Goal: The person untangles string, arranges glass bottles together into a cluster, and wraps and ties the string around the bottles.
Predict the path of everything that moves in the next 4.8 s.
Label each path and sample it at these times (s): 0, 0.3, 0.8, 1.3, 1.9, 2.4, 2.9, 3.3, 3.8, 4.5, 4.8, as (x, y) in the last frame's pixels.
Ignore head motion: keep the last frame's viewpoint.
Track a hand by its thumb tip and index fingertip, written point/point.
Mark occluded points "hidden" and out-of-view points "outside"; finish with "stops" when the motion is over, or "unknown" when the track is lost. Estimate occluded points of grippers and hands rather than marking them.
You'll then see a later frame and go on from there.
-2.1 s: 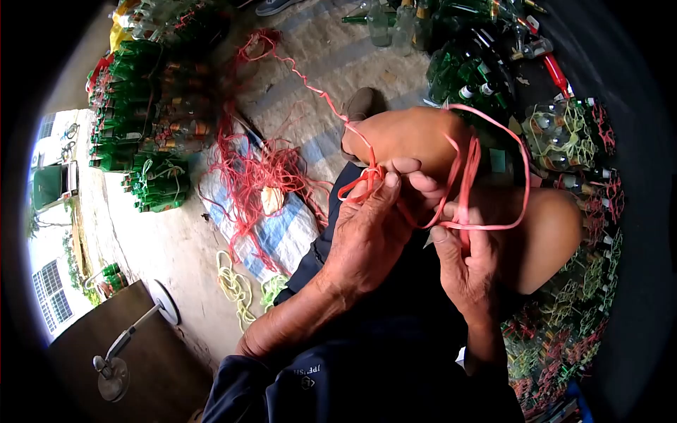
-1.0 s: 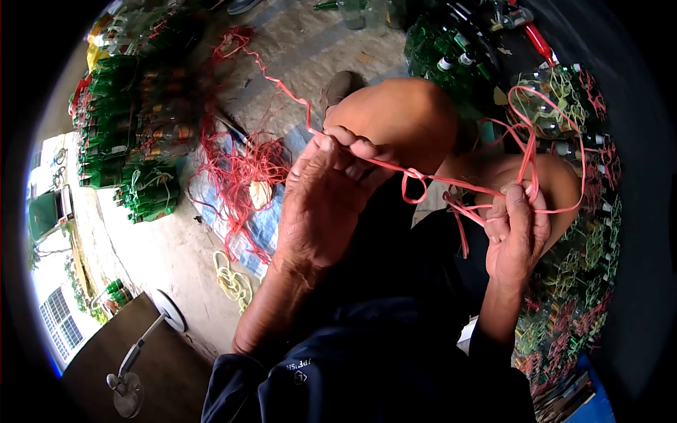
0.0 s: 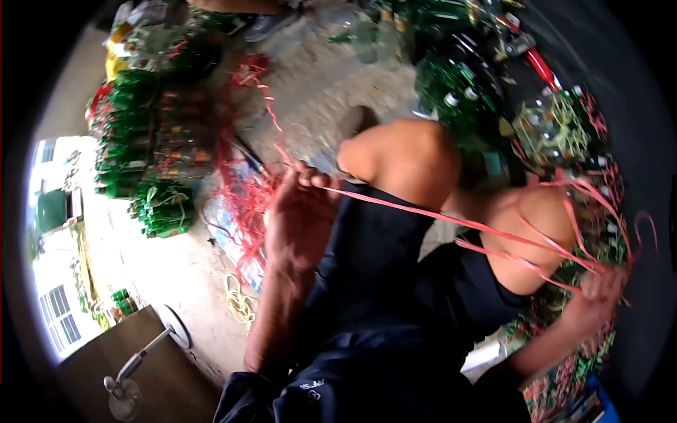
red plastic string: (550, 241) (562, 253) (466, 213) (557, 242) (482, 202) (596, 267) (538, 213) (603, 235) (587, 256) (560, 288) (553, 289)
left hand: (290, 168)/(300, 172) (344, 173)/(360, 185) (402, 197)/(423, 208) (317, 159)/(331, 160) (421, 180)/(443, 194) (365, 123)/(386, 127) (551, 197)/(557, 207) (477, 83)/(497, 99) (533, 70)/(544, 84) (588, 295)/(582, 299) (565, 327)/(562, 323)
right hand: (616, 277)/(612, 278) (596, 254)/(596, 235) (449, 252)/(448, 233) (623, 297)/(627, 272) (469, 254)/(468, 229) (621, 313)/(622, 297) (531, 270)/(540, 253) (612, 265)/(607, 263) (589, 276)/(583, 276) (550, 306)/(546, 311) (549, 311)/(543, 315)

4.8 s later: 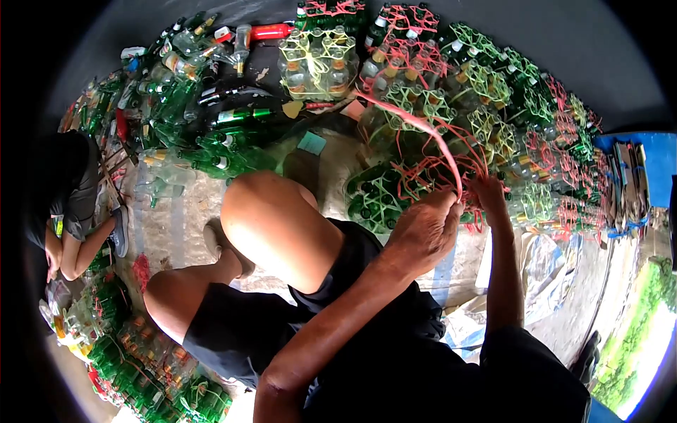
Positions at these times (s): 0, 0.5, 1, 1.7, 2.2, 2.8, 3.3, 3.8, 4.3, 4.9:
red plastic string: (442, 169) (444, 172) (418, 177) hidden hidden hidden hidden hidden hidden hidden
green glass bottle: hidden hidden hidden (179, 166) (186, 156) (176, 170) (159, 203) (161, 214) stops
green glass bottle: hidden hidden hidden hidden (198, 149) (203, 169) (204, 170) (200, 172) (183, 188) (178, 202)
left hand: (460, 209)/(454, 208) (434, 224)/(436, 211) (421, 255)/(422, 242) (174, 202)/(174, 195) (189, 161)/(183, 148) (179, 171)/(175, 166) (164, 208)/(159, 206) (165, 217)/(162, 215) stops
right hand: (472, 180)/(472, 189) (474, 192)/(484, 181) (458, 160)/(458, 146) (225, 133)/(224, 128) (191, 144)/(183, 140) (195, 166)/(190, 161) (195, 167)/(188, 163) (191, 169)/(184, 166) (175, 185)/(168, 182) (169, 202)/(165, 197)

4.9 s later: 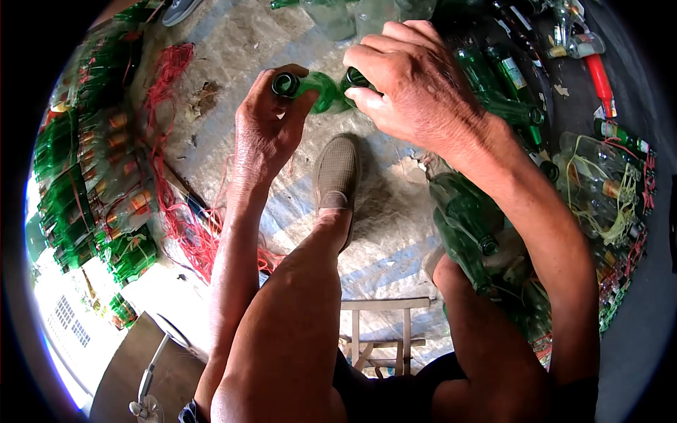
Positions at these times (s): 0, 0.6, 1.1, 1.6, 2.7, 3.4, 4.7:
green glass bottle: (510, 111) (510, 111) (510, 111) (510, 111) (473, 87) (414, 81) (416, 80)
left hand: (314, 95)/(305, 75) (322, 96)/(312, 77) (325, 99)/(314, 76) (327, 102)/(313, 74) (331, 104)/(316, 78) (330, 106)/(315, 78) (355, 241)/(349, 211)
right hand: (358, 87)/(368, 71) (361, 89)/(365, 67) (385, 89)/(385, 69) (391, 85)/(385, 51) (489, 92)/(506, 84) (427, 86)/(439, 68) (575, 235)/(590, 220)

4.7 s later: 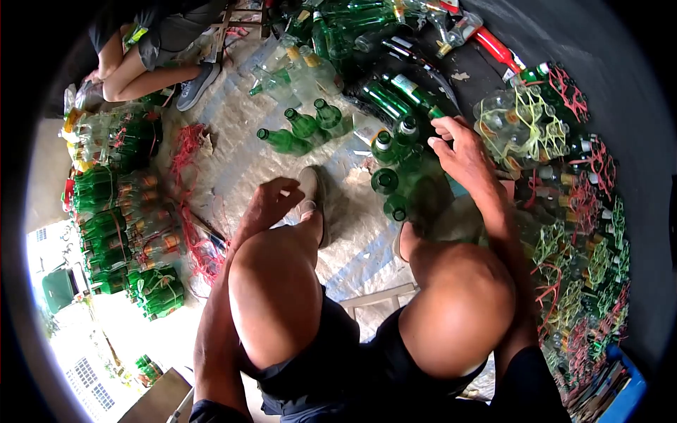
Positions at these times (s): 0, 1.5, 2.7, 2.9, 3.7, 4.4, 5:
green bottle with white neck label: (384, 147) (282, 165) stops
green bottle with white neck label: (407, 135) (386, 126) (308, 138) (299, 143) stops
dark green glass bottle: (386, 102) (386, 102) (386, 102) (386, 102) (386, 102) (386, 102) (373, 97)
left hand: (300, 196)/(297, 184) (274, 165)/(269, 155) (280, 161)/(273, 152) stops
right hand: (434, 140)/(436, 124) (390, 123)/(396, 116) (311, 139)/(316, 131) (301, 145)/(305, 135) (307, 148)/(308, 137) (417, 136)/(421, 123) (391, 103)/(398, 97)

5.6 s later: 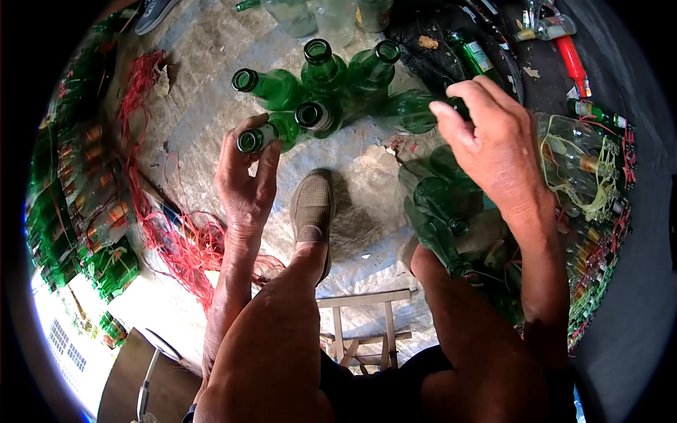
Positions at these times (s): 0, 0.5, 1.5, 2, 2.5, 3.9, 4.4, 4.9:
dark green glass bottle: (419, 110) (371, 107) stops
green bottle with green foil neck: (476, 58) (476, 58) (484, 72) (486, 71) (495, 88) (294, 183) (293, 177) (293, 174)
dark green glass bottle: (438, 202) (438, 202) (438, 202) (438, 202) (438, 202) (438, 202) (438, 202) (411, 188)
left hand: (275, 144)/(264, 122) (274, 144)/(262, 121) (278, 147)/(260, 121) (279, 147)/(257, 119) (296, 188)/(285, 176) (316, 189)/(287, 153) (317, 183)/(285, 152) (317, 182)/(286, 153)
right hand: (441, 106)/(463, 107) (378, 121)/(389, 105) (498, 117)/(506, 107) (502, 111)/(507, 113) (537, 104)/(537, 103) (441, 212)/(439, 187) (446, 232)/(456, 199) (427, 215)/(431, 194)

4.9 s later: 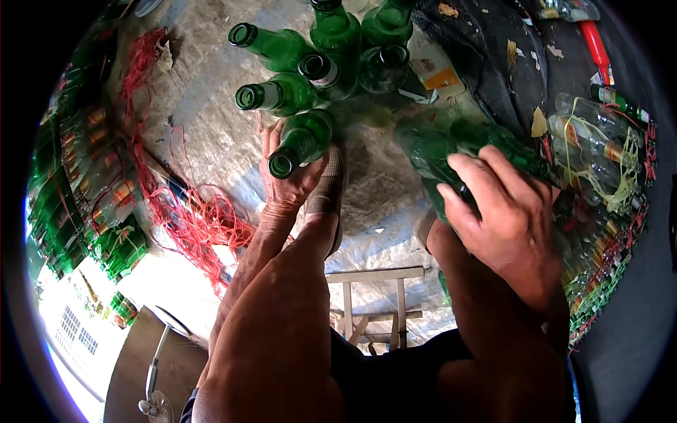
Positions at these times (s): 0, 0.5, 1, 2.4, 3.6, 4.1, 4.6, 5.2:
green bottle with green foil neck: (301, 140) (299, 140) (300, 138) (291, 141) (294, 144) (287, 145) (283, 148) (275, 148)
dark green glass bottle: (434, 157) (381, 142) (351, 131) (343, 124) stops
dark green glass bottle: (495, 144) (495, 144) (495, 144) (500, 145) (398, 123) stops
dark green glass bottle: (442, 201) (442, 201) (442, 201) (442, 201) (442, 201) (442, 201) (508, 182) (550, 186)
right hand: (452, 186)/(459, 162) (411, 189)/(405, 154) (372, 170)/(366, 144) (522, 172)/(538, 149) (398, 147)/(411, 102) (481, 224)/(478, 184) (503, 201)/(524, 174) (550, 195)/(561, 187)

